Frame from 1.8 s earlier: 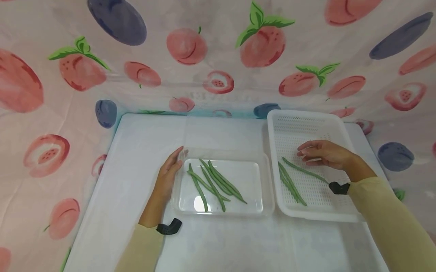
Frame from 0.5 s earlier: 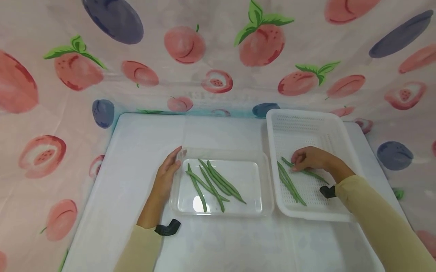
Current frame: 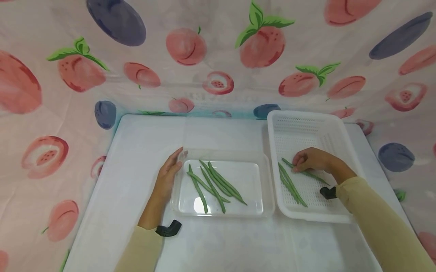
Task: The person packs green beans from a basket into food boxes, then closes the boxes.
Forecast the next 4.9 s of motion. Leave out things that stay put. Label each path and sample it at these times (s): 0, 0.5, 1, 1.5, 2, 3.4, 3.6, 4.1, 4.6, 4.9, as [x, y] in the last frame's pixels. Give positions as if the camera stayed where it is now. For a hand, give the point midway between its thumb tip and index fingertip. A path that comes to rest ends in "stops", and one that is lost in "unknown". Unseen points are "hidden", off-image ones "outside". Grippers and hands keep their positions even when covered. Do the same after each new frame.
green bean: [305, 172] [303, 171] [302, 171] [301, 166] [296, 163] [267, 159] [261, 159] [249, 162] [244, 163] [240, 164]
right hand: [294, 168] [292, 164] [292, 161] [292, 154] [288, 153] [259, 147] [253, 147] [242, 150] [237, 151] [232, 152]

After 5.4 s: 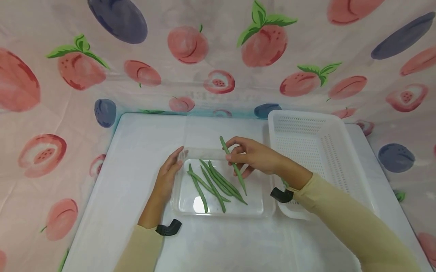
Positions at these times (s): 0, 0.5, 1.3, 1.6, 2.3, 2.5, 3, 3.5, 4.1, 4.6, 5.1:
green bean: [234, 165] [225, 167] [221, 174] [210, 184] stops
right hand: [226, 153] [218, 159] [213, 163] [214, 164] [226, 154] [237, 148] [270, 139] [289, 140] [287, 155] [283, 163] [280, 167]

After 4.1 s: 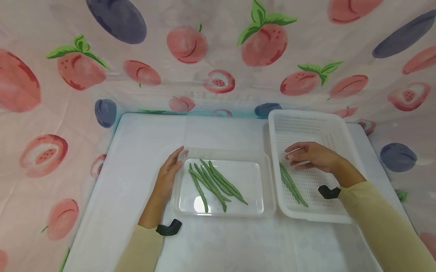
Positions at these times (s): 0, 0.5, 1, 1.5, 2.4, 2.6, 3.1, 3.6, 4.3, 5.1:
green bean: [294, 185] [294, 185] [294, 185] [294, 185] [297, 178] [299, 173] [300, 165] [294, 162] [280, 161] [260, 163]
right hand: [288, 155] [283, 163] [281, 167] [282, 170] [288, 159] [290, 154] [293, 146] [286, 150] [274, 149] [254, 150]

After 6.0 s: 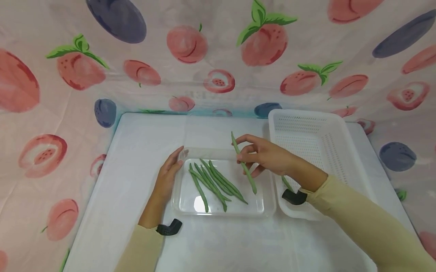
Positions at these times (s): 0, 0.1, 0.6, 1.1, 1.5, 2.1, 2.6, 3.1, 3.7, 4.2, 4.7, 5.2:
green bean: [243, 162] [241, 163] [236, 166] [232, 166] [229, 167] [224, 170] [219, 171] [203, 189] stops
right hand: [236, 151] [235, 152] [229, 154] [226, 154] [222, 156] [217, 159] [215, 161] [218, 158] [242, 142] [275, 139] [289, 143] [285, 153]

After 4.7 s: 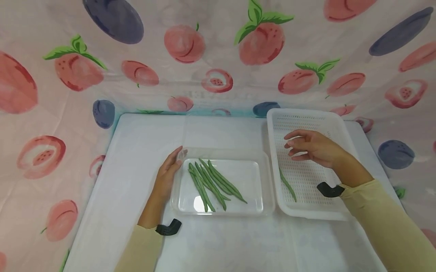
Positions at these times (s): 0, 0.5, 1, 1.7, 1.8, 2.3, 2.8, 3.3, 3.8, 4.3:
green bean: [288, 185] [288, 185] [288, 185] [288, 185] [288, 185] [288, 184] [289, 182] [288, 174] [291, 164] [294, 159]
right hand: [287, 142] [283, 152] [279, 158] [278, 161] [278, 162] [278, 163] [279, 162] [279, 158] [286, 147] [286, 145]

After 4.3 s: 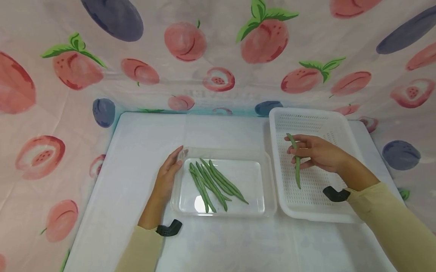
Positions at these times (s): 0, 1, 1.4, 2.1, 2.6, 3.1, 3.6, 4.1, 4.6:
green bean: [298, 160] [283, 160] [274, 162] [256, 165] [244, 166] [238, 167] [237, 167] [237, 167] [227, 184]
right hand: [288, 145] [275, 146] [265, 147] [248, 150] [235, 151] [229, 152] [228, 152] [228, 153] [232, 151]

